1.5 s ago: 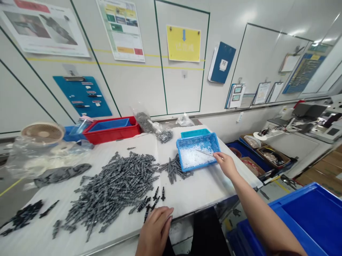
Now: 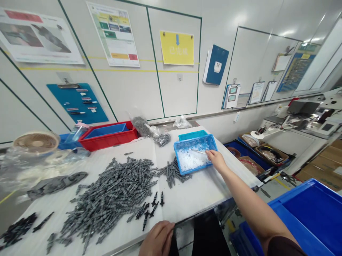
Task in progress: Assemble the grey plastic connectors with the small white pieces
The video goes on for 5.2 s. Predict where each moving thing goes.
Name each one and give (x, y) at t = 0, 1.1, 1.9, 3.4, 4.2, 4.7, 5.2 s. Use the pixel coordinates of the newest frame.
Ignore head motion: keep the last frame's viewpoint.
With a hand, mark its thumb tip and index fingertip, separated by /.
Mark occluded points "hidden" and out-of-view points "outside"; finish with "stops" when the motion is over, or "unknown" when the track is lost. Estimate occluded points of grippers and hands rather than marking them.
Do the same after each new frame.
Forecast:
white-handled metal rod tool: (201, 151) (198, 148) (191, 193) (219, 160) (216, 157) (216, 156) (195, 196)
left hand: (171, 234)/(175, 225) (170, 234)/(173, 224) (173, 197)/(172, 204) (179, 221)/(181, 205) (178, 222)/(182, 208) (179, 221)/(182, 207) (179, 201)/(179, 206)
right hand: (206, 150)/(209, 158) (204, 147)/(207, 155) (197, 185)/(201, 192) (223, 158)/(225, 163) (219, 155)/(220, 160) (223, 153)/(224, 160) (202, 185)/(208, 192)

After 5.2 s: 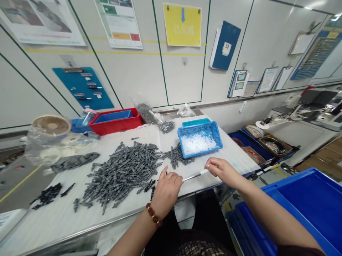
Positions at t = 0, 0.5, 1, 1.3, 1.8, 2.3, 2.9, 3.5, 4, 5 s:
white-handled metal rod tool: (197, 174) (193, 172) (225, 146) (224, 145) (216, 144) (223, 144) (217, 140) (214, 140) (200, 167) (187, 206)
left hand: (182, 178)/(182, 183) (185, 188)/(182, 175) (179, 192)/(179, 179) (178, 193)/(179, 180) (179, 194)/(180, 182) (179, 195)/(180, 183) (178, 196)/(180, 184) (179, 194)/(181, 182) (182, 175)/(179, 172) (188, 213)/(185, 219)
right hand: (204, 165)/(209, 172) (201, 162)/(205, 169) (230, 140)/(233, 146) (227, 140)/(230, 146) (223, 141)/(225, 147) (228, 140)/(228, 146) (219, 139)/(220, 145) (221, 138)/(222, 144) (206, 159)/(209, 165) (186, 197)/(183, 199)

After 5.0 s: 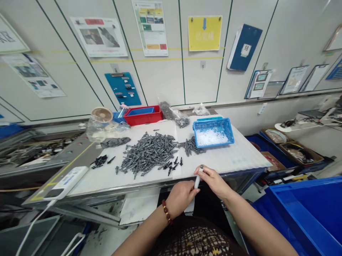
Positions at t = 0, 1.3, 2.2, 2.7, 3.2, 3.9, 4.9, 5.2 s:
white-handled metal rod tool: (197, 182) (210, 164) (203, 174) (206, 180) (207, 182) (201, 182) (199, 185) (198, 184)
grey plastic connector: hidden (196, 150) (194, 175) (199, 180) (201, 182) (194, 181) stops
left hand: (197, 189)/(194, 194) (194, 154)/(197, 149) (189, 176)/(192, 176) (197, 181)/(199, 182) (199, 183)/(201, 183) (192, 181)/(195, 182) stops
right hand: (197, 171)/(194, 175) (209, 162)/(204, 165) (203, 175)/(206, 181) (204, 181)/(207, 187) (205, 182)/(208, 190) (200, 183)/(204, 188) (198, 186)/(203, 190) (200, 187)/(203, 190)

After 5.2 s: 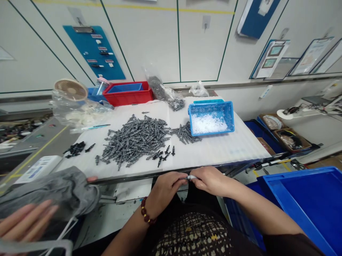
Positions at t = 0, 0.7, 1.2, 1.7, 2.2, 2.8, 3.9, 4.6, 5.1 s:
white-handled metal rod tool: (191, 178) (188, 179) (188, 170) (194, 170) (196, 168) (200, 168) (193, 172) (193, 174) (192, 177)
grey plastic connector: (185, 178) (182, 180) (183, 168) (190, 167) (192, 165) (196, 166) (189, 169) (189, 171) (187, 176)
bunch of black plastic connectors: (164, 154) (164, 154) (164, 154) (166, 153) (169, 149) (171, 145) (135, 175) hidden hidden
left hand: (184, 178)/(189, 178) (180, 179)/(184, 178) (168, 168)/(169, 157) (159, 158)/(159, 155) (172, 150)/(166, 150) (170, 148)/(171, 148) (134, 178)/(136, 176) (128, 175)/(127, 165) (187, 177)/(189, 171)
right hand: (193, 180)/(196, 184) (189, 180)/(192, 185) (186, 171)/(184, 178) (193, 168)/(189, 176) (196, 167)/(191, 175) (200, 167)/(194, 175) (192, 172)/(188, 180) (191, 173)/(187, 180) (191, 179)/(188, 183)

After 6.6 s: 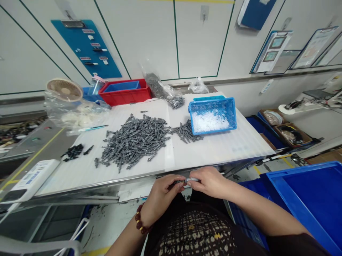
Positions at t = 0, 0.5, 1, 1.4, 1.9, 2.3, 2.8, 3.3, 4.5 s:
white-handled metal rod tool: (192, 180) (198, 169) (204, 161) (202, 164) (196, 176) (193, 180) (192, 177) (192, 178) (201, 148)
grey plastic connector: (182, 181) (179, 176) (183, 137) hidden hidden hidden hidden hidden hidden
grey plastic connector: hidden hidden hidden (184, 161) (185, 175) (182, 180) (182, 178) (181, 179) (187, 150)
left hand: (182, 183)/(186, 181) (180, 176)/(180, 175) (183, 141)/(185, 141) (185, 161)/(187, 160) (186, 177)/(188, 176) (187, 181)/(188, 184) (185, 179)/(188, 177) (184, 180)/(188, 179) (187, 150)/(187, 148)
right hand: (189, 181)/(196, 185) (195, 172)/(196, 176) (203, 162)/(200, 167) (202, 166)/(204, 172) (198, 177)/(201, 181) (195, 183)/(198, 185) (196, 181)/(196, 185) (194, 182)/(197, 185) (196, 148)/(201, 152)

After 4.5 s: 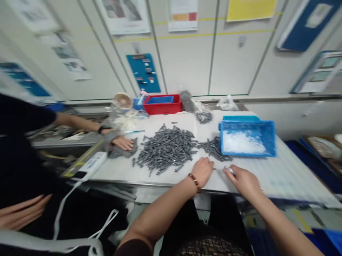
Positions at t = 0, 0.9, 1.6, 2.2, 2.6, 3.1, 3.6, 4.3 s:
white-handled metal rod tool: (230, 170) (232, 171) (237, 180) (238, 179) (236, 181) (228, 188) (226, 194) (226, 196)
grey plastic connector: (213, 168) (209, 167) (209, 155) hidden hidden hidden hidden hidden
grey plastic connector: hidden hidden hidden hidden (204, 139) (208, 169) (208, 183) (209, 189)
left hand: (213, 169)/(213, 167) (198, 177)/(200, 169) (209, 164)/(210, 166) (201, 144)/(201, 144) (207, 140)/(205, 137) (208, 169)/(211, 167) (209, 184)/(212, 183) (209, 192)/(211, 189)
right hand: (224, 169)/(229, 174) (226, 168)/(230, 172) (233, 178)/(234, 182) (237, 180)/(231, 177) (234, 182)/(228, 176) (226, 191)/(220, 183) (223, 196)/(217, 188) (222, 199)/(216, 189)

